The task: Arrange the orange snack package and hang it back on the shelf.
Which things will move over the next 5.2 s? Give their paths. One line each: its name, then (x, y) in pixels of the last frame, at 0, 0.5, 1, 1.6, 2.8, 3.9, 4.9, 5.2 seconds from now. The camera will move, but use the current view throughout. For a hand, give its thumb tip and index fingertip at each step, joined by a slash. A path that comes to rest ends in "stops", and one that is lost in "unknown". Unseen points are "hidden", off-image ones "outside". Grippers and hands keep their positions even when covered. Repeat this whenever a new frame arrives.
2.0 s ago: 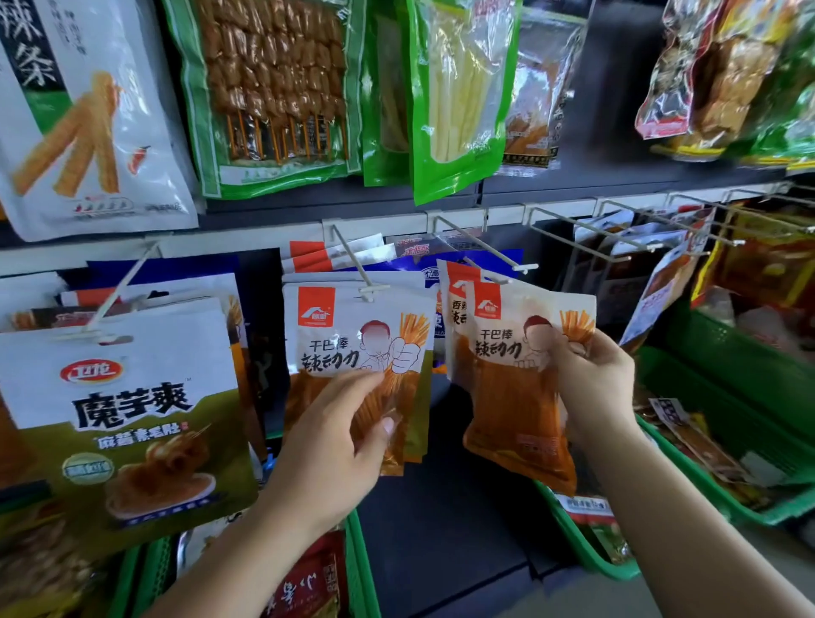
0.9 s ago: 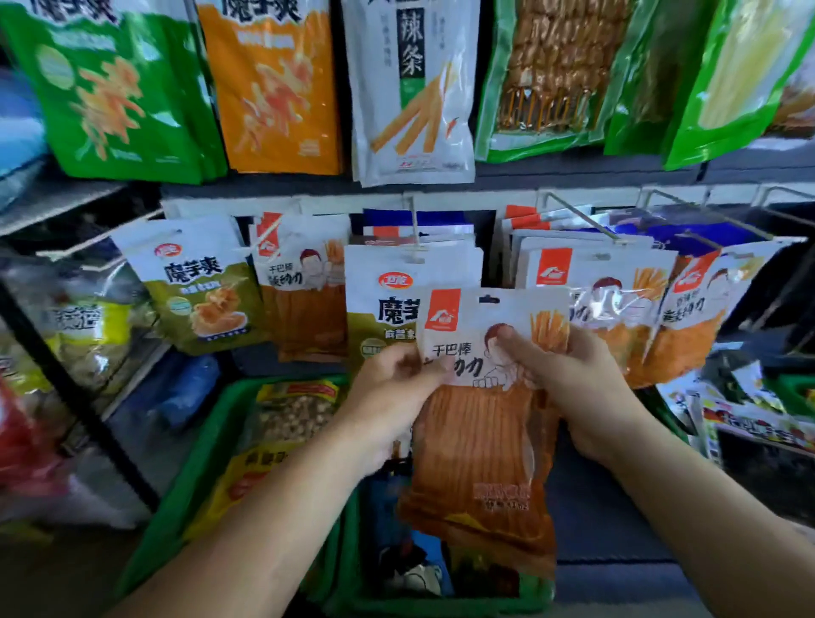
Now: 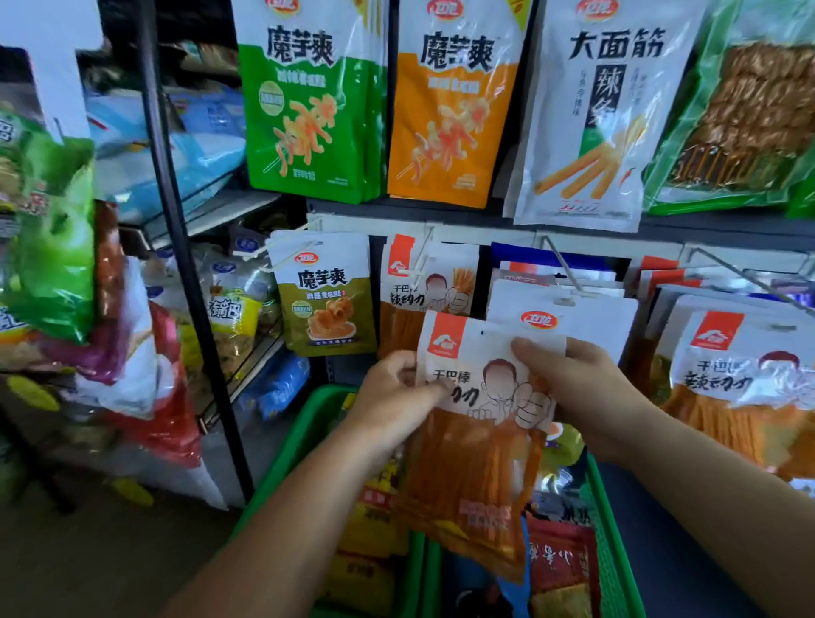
white and orange spicy stick packet: (474, 440) (409, 359) (411, 354) (398, 325) (410, 324) (431, 308) stops
white and olive konjac snack packet: (560, 325) (560, 325) (560, 325) (560, 325) (560, 325) (539, 372) (549, 416) (465, 420)
left hand: (453, 377)/(445, 365) (388, 343)/(381, 330) (401, 339)/(371, 307) (374, 374)/(369, 345) (402, 369)/(390, 339) (494, 343)/(492, 316) (512, 337)/(513, 336) (444, 351)/(437, 353)
right hand: (515, 341)/(505, 347) (416, 305)/(418, 306) (429, 283)/(425, 289) (407, 345)/(401, 320) (409, 337)/(419, 303) (522, 325)/(518, 304) (608, 350)/(590, 342) (497, 371)/(487, 369)

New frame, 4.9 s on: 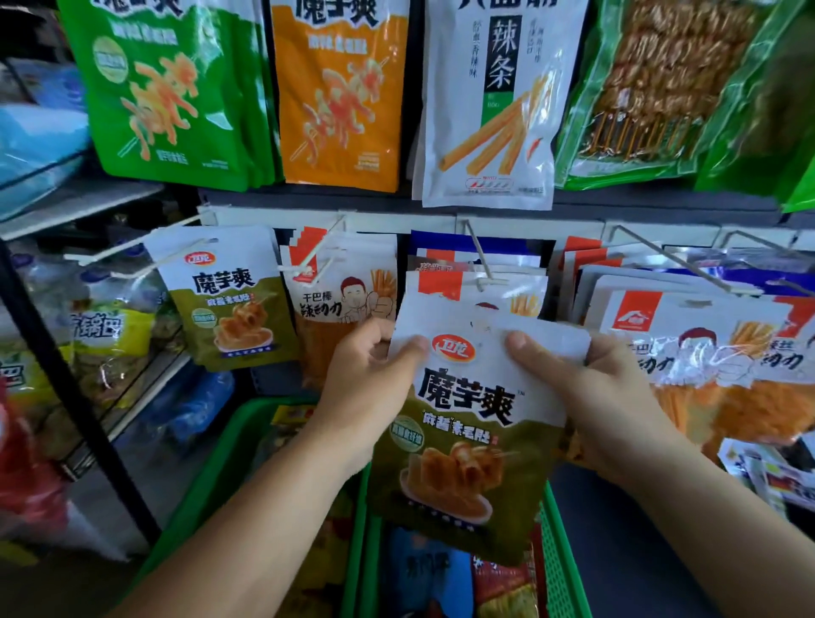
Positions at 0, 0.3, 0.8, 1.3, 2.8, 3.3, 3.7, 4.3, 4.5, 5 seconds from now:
white and olive konjac snack packet: (469, 420) (391, 432) (271, 383) (244, 366) (222, 320) stops
white and orange spicy stick packet: (662, 357) (662, 357) (662, 357) (662, 357) (662, 357) (662, 357) (662, 357) (675, 403) (699, 416) (703, 468)
white and orange shredded snack packet: (481, 293) (481, 293) (481, 293) (481, 293) (481, 293) (457, 365) (474, 342) stops
left hand: (422, 336)/(423, 334) (345, 358)/(339, 361) (186, 317)/(155, 292) (134, 326)/(104, 306) (411, 368)/(401, 352) (424, 343)/(428, 365) (512, 379)/(510, 367) (627, 378)/(624, 369) (638, 372)/(648, 379) (656, 400)/(664, 389)
right hand: (519, 344)/(504, 335) (400, 378)/(391, 376) (181, 285)/(189, 292) (121, 276)/(130, 282) (514, 327)/(536, 324) (494, 349)/(499, 373) (614, 354)/(626, 384) (713, 367)/(721, 387) (758, 364)/(754, 370) (747, 382)/(749, 383)

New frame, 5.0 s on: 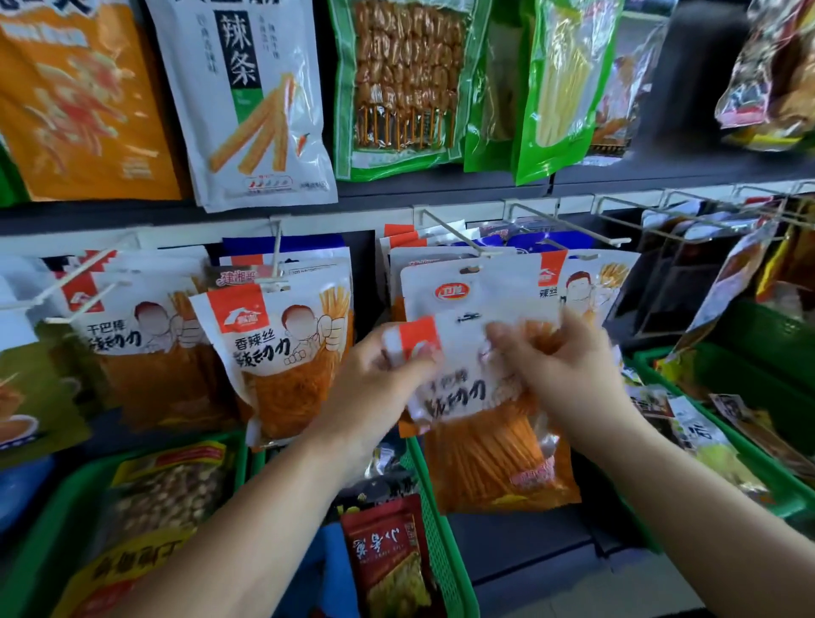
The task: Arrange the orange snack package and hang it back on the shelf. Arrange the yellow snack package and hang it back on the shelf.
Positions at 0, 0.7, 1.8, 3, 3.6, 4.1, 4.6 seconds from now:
white and orange spicy stick packet: (484, 408) (333, 464) (137, 368) (149, 355) stops
white and olive konjac snack packet: (469, 293) (469, 293) (469, 293) (470, 342) (497, 381) (437, 448) (234, 467)
left hand: (439, 360)/(442, 349) (277, 373)/(283, 360) (99, 372)/(92, 333) (431, 365)/(420, 324) (454, 326)/(438, 304) (395, 380)/(368, 358) (83, 432)/(89, 447)
right hand: (494, 328)/(497, 329) (345, 359)/(333, 368) (88, 298)/(86, 267) (497, 289)/(526, 295) (527, 310)/(519, 294) (453, 365)/(456, 366) (151, 374)/(156, 375)

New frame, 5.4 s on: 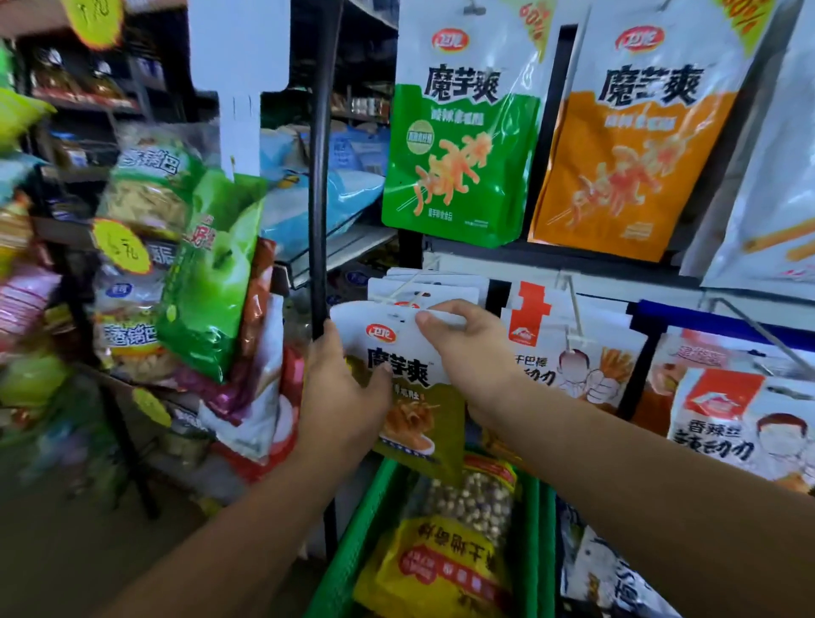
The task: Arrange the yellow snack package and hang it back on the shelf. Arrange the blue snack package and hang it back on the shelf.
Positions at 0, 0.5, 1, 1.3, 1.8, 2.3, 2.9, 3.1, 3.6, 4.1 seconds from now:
white and olive konjac snack packet: (407, 382) (419, 366) (407, 350) stops
left hand: (392, 362)/(354, 324) (428, 366)/(415, 321) (542, 422)/(541, 396) (694, 468)/(701, 463) outside outside outside outside outside (755, 405)/(711, 390)
right hand: (417, 313)/(423, 330) (444, 302)/(454, 294) (591, 440)/(606, 472) (777, 465)/(780, 496) outside outside outside outside outside outside

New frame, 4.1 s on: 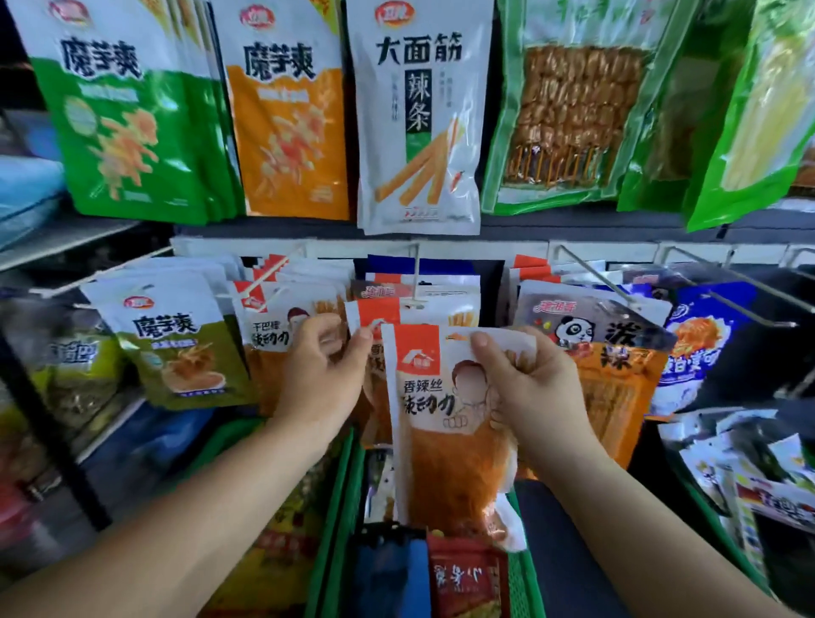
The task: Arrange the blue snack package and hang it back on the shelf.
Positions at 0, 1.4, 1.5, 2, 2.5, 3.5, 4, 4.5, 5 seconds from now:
white and orange shredded snack packet: (452, 431) (464, 500) (459, 498) (429, 492) (556, 448) (608, 436) (611, 503) (515, 487) (519, 504)
blue snack packet: (698, 344) (698, 344) (698, 344) (698, 344) (699, 341) (708, 346) (712, 417) (557, 386) (530, 378)
left hand: (373, 323)/(359, 318) (407, 406)/(428, 423) (406, 394)/(431, 410) (411, 419)/(422, 414) (567, 352)/(569, 345) (603, 348)/(616, 348) (613, 393)/(623, 389) (491, 390)/(490, 380) (500, 398)/(468, 375)
right hand: (481, 337)/(482, 345) (469, 387)/(471, 386) (469, 385)/(473, 384) (529, 353)/(532, 357) (702, 345)/(711, 360) (737, 335)/(738, 331) (723, 403)/(714, 395) (616, 387)/(572, 403) (563, 408)/(556, 401)

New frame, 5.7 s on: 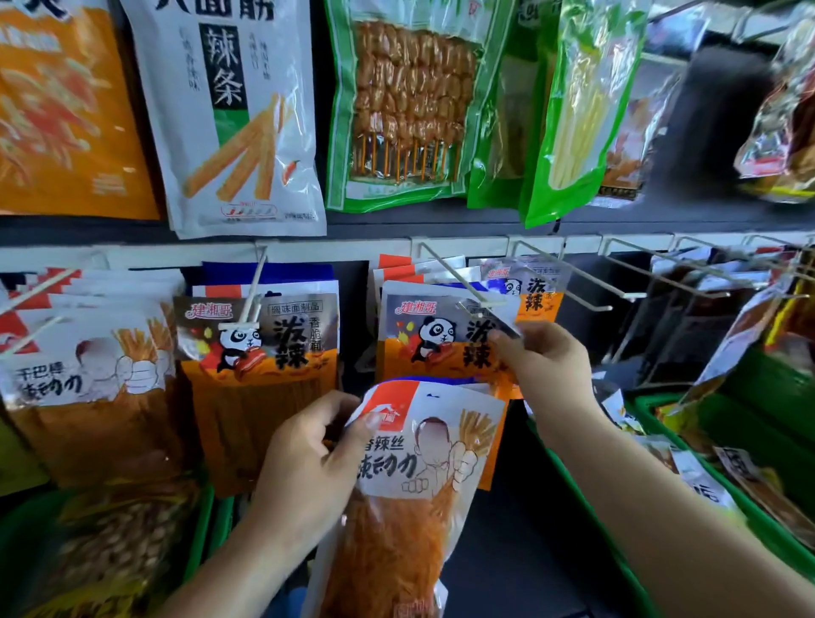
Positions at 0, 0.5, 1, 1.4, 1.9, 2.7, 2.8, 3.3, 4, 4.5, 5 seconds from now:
white and orange shredded snack packet: (401, 497) (400, 491) (463, 509) (517, 494) (519, 472) (422, 487) (407, 493) (255, 544) (182, 545) (172, 606) (390, 520)
blue snack packet: (427, 380) (424, 372) (496, 384) (544, 376) (538, 361) (447, 361) (428, 363) (280, 406) (206, 394) (231, 441) (444, 385)
orange panda snack packet: (446, 357) (455, 358) (553, 400) (580, 372) (564, 369) (553, 354) stops
orange panda snack packet: (261, 382) (261, 382) (261, 382) (261, 382) (261, 382) (261, 382) (261, 382) (263, 355) (259, 360) (314, 420) (543, 414)
left hand: (373, 411)/(375, 420) (365, 409)/(370, 414) (425, 418)/(434, 419) (478, 408)/(484, 407) (478, 395)/(486, 397) (386, 397)/(393, 395) (370, 401)/(377, 396) (240, 441)/(247, 433) (145, 442)/(159, 433) (152, 475)/(159, 468) (364, 413)/(371, 407)
right hand: (493, 332)/(506, 331) (494, 323)/(501, 324) (590, 320)/(605, 340) (655, 306)/(653, 321) (618, 293)/(627, 304) (535, 352)/(526, 367) (516, 358)/(508, 374) (313, 349)/(328, 336) (286, 324)/(279, 319) (300, 357)/(311, 355) (563, 322)/(571, 343)

